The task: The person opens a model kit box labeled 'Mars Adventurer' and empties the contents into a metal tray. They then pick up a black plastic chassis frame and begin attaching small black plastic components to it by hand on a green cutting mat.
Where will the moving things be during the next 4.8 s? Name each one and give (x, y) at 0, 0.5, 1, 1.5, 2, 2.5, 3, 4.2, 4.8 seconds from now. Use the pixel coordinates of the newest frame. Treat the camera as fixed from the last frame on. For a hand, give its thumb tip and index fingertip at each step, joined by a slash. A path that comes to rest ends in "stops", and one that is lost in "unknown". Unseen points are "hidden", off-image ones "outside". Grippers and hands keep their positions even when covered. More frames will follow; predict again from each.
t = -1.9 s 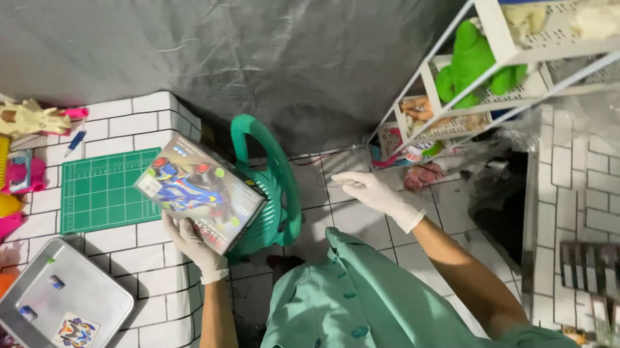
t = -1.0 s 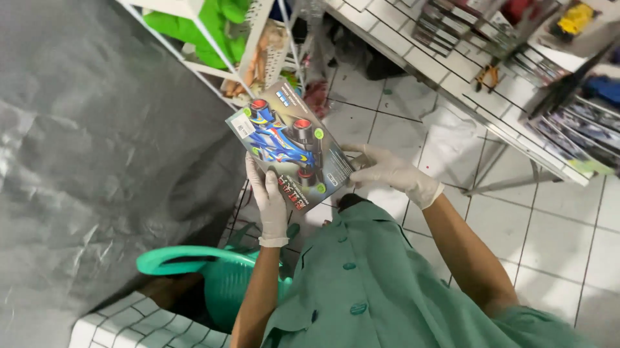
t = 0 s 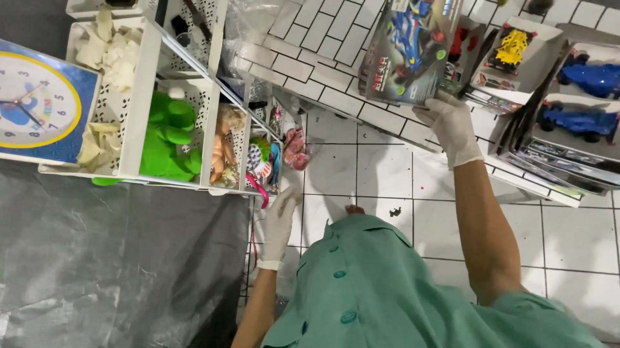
model kit box with blue car picture: (415, 48) (410, 30) (405, 27) (403, 30) (403, 30) hidden hidden hidden hidden
left hand: (291, 200)/(292, 185) (281, 199)/(281, 185) (279, 201)/(278, 187) (277, 208)/(275, 193) (257, 269)/(269, 272) outside outside outside outside
right hand: (425, 102)/(429, 90) (416, 66)/(426, 57) (417, 60)/(426, 56) (429, 92)/(441, 80) (336, 191)/(335, 183) (254, 286)/(252, 287) outside outside outside

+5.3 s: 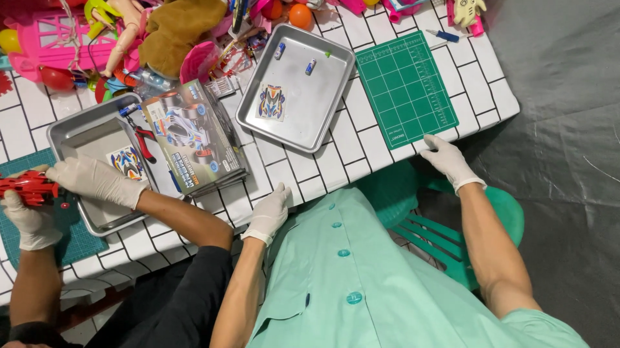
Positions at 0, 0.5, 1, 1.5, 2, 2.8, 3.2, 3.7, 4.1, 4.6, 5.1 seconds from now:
Mars Adventurer box lid: (189, 137) (189, 137) (189, 137) (189, 137) (189, 137) (200, 141) (215, 140) (235, 122) (301, 83) (396, 70) (408, 66)
left hand: (282, 204)/(291, 190) (296, 184)/(294, 183) (385, 94)/(391, 86) (391, 97)/(396, 91) (274, 141)/(263, 151) (232, 170)/(222, 185) (248, 165)/(237, 179) (266, 157)/(252, 162) (314, 123)/(302, 117) (373, 96)/(371, 83) (376, 72)/(367, 61)
right hand: (416, 152)/(424, 139) (414, 101)/(419, 99) (396, 45)/(390, 39) (403, 55)/(397, 52) (414, 61)/(406, 62) (415, 63)/(407, 64) (415, 64)/(409, 63) (415, 65)/(409, 64) (425, 50)/(419, 48) (444, 37)/(424, 32) (440, 42)/(427, 35)

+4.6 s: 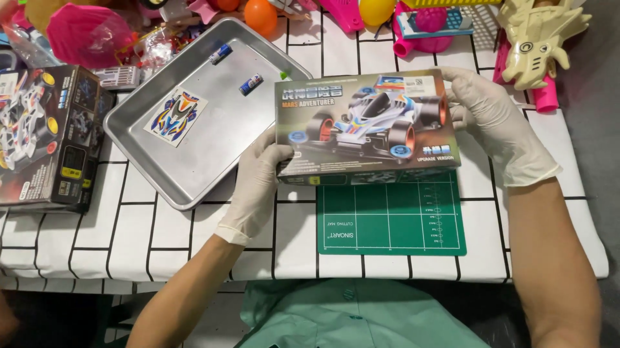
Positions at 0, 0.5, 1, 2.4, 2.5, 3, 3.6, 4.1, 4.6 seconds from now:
Mars Adventurer box lid: (366, 126) (401, 130) (390, 167) (402, 164) (404, 165) (401, 160) (399, 156) (398, 154) (402, 144)
left hand: (291, 153)/(300, 131) (319, 117)/(319, 97) (305, 136)/(302, 100) (317, 134)/(309, 104) (319, 132)/(307, 103) (326, 131)/(311, 102) (318, 138)/(301, 96) (319, 141)/(303, 90) (318, 119)/(300, 71)
right hand: (452, 82)/(428, 72) (456, 99)/(440, 85) (448, 106)/(429, 99) (438, 106)/(431, 94) (444, 113)/(437, 91) (442, 112)/(441, 94) (437, 106)/(436, 94) (445, 104)/(441, 94) (463, 83)/(453, 78)

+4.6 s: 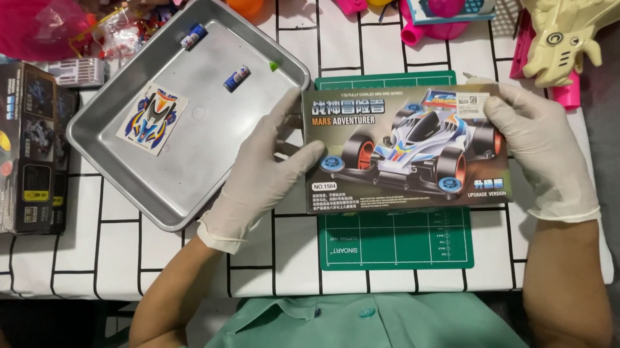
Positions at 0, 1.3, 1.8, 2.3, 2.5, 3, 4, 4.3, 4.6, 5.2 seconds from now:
Mars Adventurer box lid: (406, 148) hidden outside hidden hidden hidden hidden hidden hidden hidden
white cardboard box bottom: hidden (390, 154) (390, 155) (389, 158) (389, 157) (391, 151) (293, 85) (189, 104) (147, 118) (136, 113)
left hand: (320, 146)/(296, 83) (325, 117)/(326, 86) (325, 124)/(329, 95) (311, 130)/(295, 120) (312, 135)/(288, 140) (318, 133)/(301, 142) (200, 86)/(212, 84) (86, 104)/(87, 87) (62, 129)/(34, 109) (116, 144)/(53, 131)

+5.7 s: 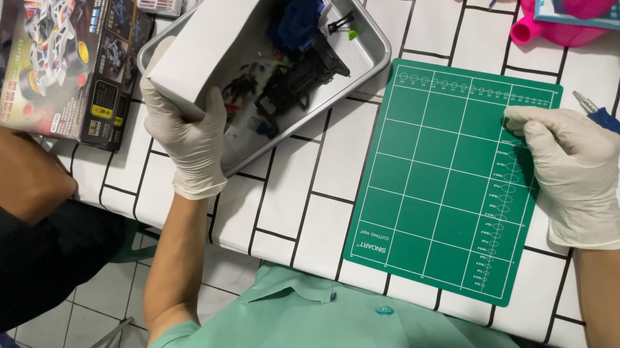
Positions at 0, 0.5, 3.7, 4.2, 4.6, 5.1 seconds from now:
left hand: (207, 90)/(174, 77) (224, 78)/(181, 62) (384, 120)/(399, 108) (382, 114)/(393, 99) (303, 82)/(300, 47) (306, 96)/(288, 52)

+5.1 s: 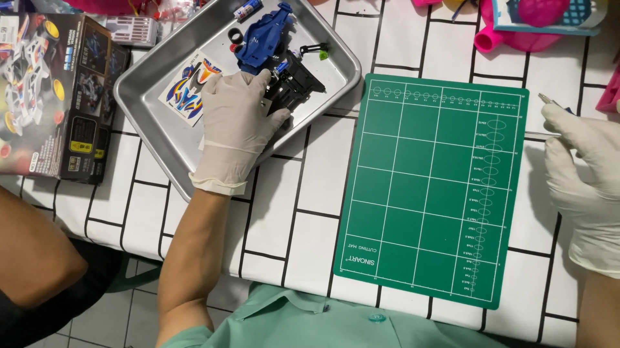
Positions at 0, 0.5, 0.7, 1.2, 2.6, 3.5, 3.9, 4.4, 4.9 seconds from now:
black plastic chassis frame: (289, 92) (289, 92) (289, 92) (296, 88) (367, 115) (433, 150) (432, 148) (426, 150) (427, 149)
left hand: (287, 115)/(266, 74) (276, 88)/(271, 65) (293, 115)/(272, 90) (293, 108)/(283, 70) (369, 110)/(354, 100) (417, 142)/(410, 110) (408, 175)/(406, 114) (397, 165)/(411, 135) (399, 164)/(411, 136)
right hand: (561, 138)/(552, 109) (552, 140)/(543, 112) (553, 140)/(545, 114) (553, 143)/(546, 113) (523, 140)/(510, 128) (447, 165)/(449, 160) (446, 161)/(446, 158) stops

